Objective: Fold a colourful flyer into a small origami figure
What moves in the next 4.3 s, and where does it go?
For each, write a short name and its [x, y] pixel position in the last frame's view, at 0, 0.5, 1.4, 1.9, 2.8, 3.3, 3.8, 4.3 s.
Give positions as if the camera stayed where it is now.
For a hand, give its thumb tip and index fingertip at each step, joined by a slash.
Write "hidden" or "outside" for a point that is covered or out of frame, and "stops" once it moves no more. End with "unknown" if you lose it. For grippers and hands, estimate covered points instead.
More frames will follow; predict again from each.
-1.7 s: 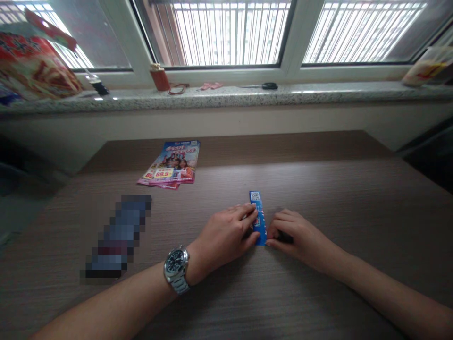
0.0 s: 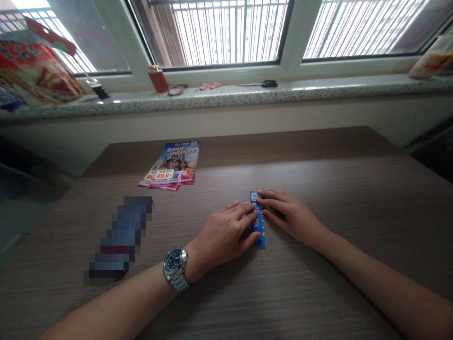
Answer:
small folded colourful flyer: [256, 218] [249, 205] [253, 208] [253, 208] [253, 208] [252, 203] [254, 203] [256, 205]
left hand: [260, 235]/[262, 213] [250, 220]/[251, 204] [248, 222]/[257, 207] [248, 220]/[256, 210] [251, 220]/[256, 212] [245, 212]/[249, 207] [246, 212]/[252, 206] [249, 215]/[254, 209]
right hand: [265, 211]/[254, 202] [266, 212]/[256, 204] [265, 219]/[253, 214] [265, 219]/[254, 213] [263, 216]/[258, 213] [266, 219]/[256, 210] [261, 223]/[252, 212] [261, 219]/[255, 215]

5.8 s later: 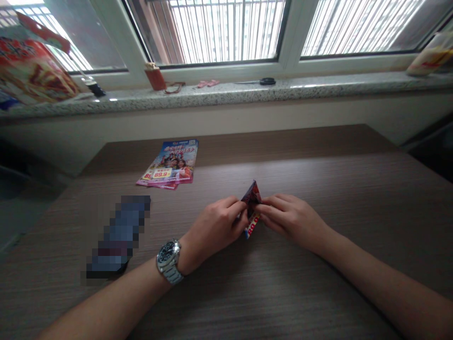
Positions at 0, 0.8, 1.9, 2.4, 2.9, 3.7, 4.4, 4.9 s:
small folded colourful flyer: [252, 208] [255, 207] [259, 204] [255, 201] [255, 201] [258, 196] stops
left hand: [245, 214]/[246, 215] [243, 210]/[246, 210] [243, 213]/[249, 208] [241, 207]/[242, 205] [240, 206]/[239, 202] [252, 212]/[249, 207] [250, 211]/[248, 215] [248, 206]/[247, 214]
right hand: [262, 218]/[255, 212] [265, 216]/[260, 212] [271, 211]/[263, 211] [271, 207]/[267, 207] [267, 205]/[271, 201] [270, 199]/[271, 193] [268, 201]/[271, 198] [269, 202]/[272, 199]

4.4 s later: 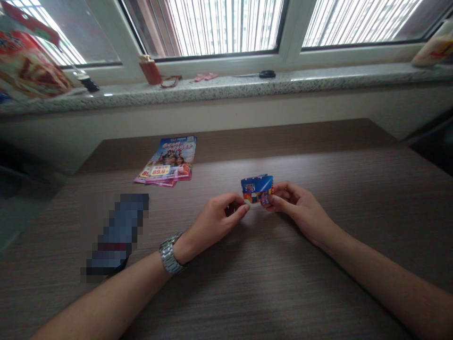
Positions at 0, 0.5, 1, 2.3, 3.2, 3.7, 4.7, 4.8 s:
small folded colourful flyer: [257, 191] [257, 190] [257, 193] [253, 199] [254, 209] [254, 210] [252, 214] [252, 214]
left hand: [249, 207]/[247, 212] [247, 203]/[246, 211] [245, 204]/[241, 213] [241, 201]/[242, 203] [246, 210]/[253, 195] [247, 211]/[245, 204] [250, 215]/[250, 202] [249, 214]/[250, 202]
right hand: [267, 197]/[271, 194] [268, 198]/[272, 195] [265, 201]/[267, 191] [269, 202]/[265, 190] [266, 205]/[261, 201] [265, 205]/[260, 193] [258, 214]/[251, 200] [257, 213]/[250, 200]

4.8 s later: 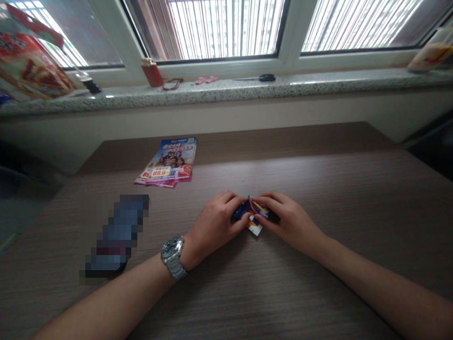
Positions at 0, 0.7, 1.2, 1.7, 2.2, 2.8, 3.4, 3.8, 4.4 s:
left hand: [250, 216]/[250, 204] [246, 213]/[252, 196] [246, 213]/[249, 199] [246, 214]/[249, 199] [246, 213]/[249, 199] [247, 214]/[249, 200] [247, 214]/[249, 200] [246, 214]/[249, 194] [251, 217]/[254, 208]
right hand: [257, 215]/[250, 201] [257, 215]/[249, 202] [259, 216]/[247, 205] [257, 218]/[246, 207] [259, 217]/[245, 206] [258, 218]/[247, 208] [256, 221]/[247, 210] [258, 220]/[248, 210] [266, 208]/[258, 203]

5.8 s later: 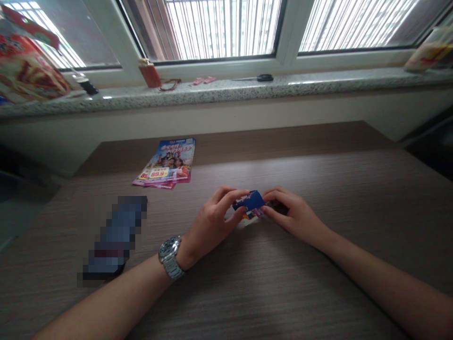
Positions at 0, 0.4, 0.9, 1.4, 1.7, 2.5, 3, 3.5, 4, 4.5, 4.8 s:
small folded colourful flyer: [251, 206] [254, 202] [252, 206] [251, 207] [251, 206] [250, 205] [254, 216] [254, 212] [254, 210] [250, 218] [249, 218]
left hand: [243, 209]/[249, 194] [240, 207]/[248, 204] [237, 216]/[252, 206] [236, 218]/[254, 206] [240, 217]/[255, 205] [246, 219]/[253, 202] [249, 222]/[256, 212] [250, 225]/[258, 212] [248, 223]/[259, 210] [251, 220]/[250, 206] [245, 214]/[249, 203]
right hand: [264, 208]/[260, 206] [269, 204]/[264, 203] [268, 206]/[257, 202] [266, 210]/[254, 205] [265, 210]/[254, 204] [265, 207]/[256, 201] [265, 211]/[254, 209] [266, 207]/[259, 198] [264, 209]/[258, 205] [258, 216]/[251, 213] [257, 216]/[251, 211]

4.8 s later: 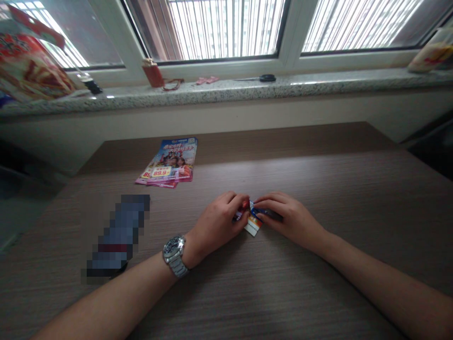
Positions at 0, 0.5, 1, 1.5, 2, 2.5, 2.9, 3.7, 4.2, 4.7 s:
left hand: [247, 213]/[252, 202] [247, 213]/[251, 205] [247, 212]/[249, 204] [248, 212]/[250, 206] [247, 210]/[250, 205] [245, 209]/[249, 207] [243, 209]/[246, 211] [244, 209]/[246, 209] [249, 214]/[254, 205] [251, 217]/[258, 205]
right hand: [259, 215]/[253, 210] [255, 217]/[248, 206] [257, 216]/[247, 207] [256, 215]/[248, 205] [259, 213]/[248, 205] [257, 219]/[248, 210] [257, 219]/[248, 211] [258, 222]/[249, 218] [263, 218]/[252, 214] [269, 208]/[261, 204]

